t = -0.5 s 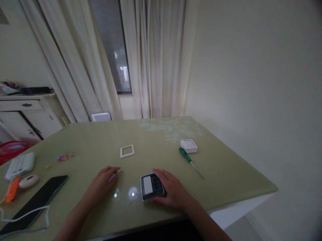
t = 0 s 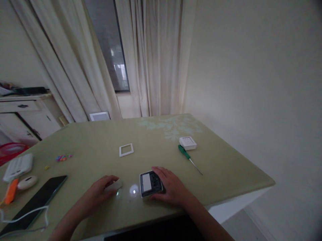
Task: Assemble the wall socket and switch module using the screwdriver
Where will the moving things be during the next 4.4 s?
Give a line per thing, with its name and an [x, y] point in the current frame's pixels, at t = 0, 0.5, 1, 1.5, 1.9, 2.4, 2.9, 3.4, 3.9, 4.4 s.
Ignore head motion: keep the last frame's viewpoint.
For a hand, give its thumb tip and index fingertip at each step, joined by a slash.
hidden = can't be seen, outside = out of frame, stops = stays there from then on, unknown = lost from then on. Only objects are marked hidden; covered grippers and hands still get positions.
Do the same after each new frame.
white rectangular switch rocker: [114, 186] [152, 170] [153, 181] [155, 184] [153, 183] [153, 181] [153, 181] hidden hidden hidden
white square switch frame: [126, 150] [126, 150] [126, 150] [126, 150] [126, 150] [129, 148] [128, 170] [151, 182] stops
left hand: [116, 187]/[118, 182] [157, 170]/[156, 170] [152, 173]/[151, 174] [152, 186]/[155, 178] [153, 189]/[156, 178] [136, 154]/[138, 151] [127, 177]/[125, 181] [147, 192]/[144, 189] [151, 192]/[153, 173] [150, 189]/[151, 172]
right hand: [150, 203]/[151, 169] [156, 185]/[154, 168] [153, 192]/[151, 174] [153, 193]/[151, 183] [151, 194]/[150, 182] [155, 192]/[155, 168] [153, 200]/[153, 171] [153, 201]/[155, 168] [153, 199]/[153, 172] [154, 195]/[153, 174]

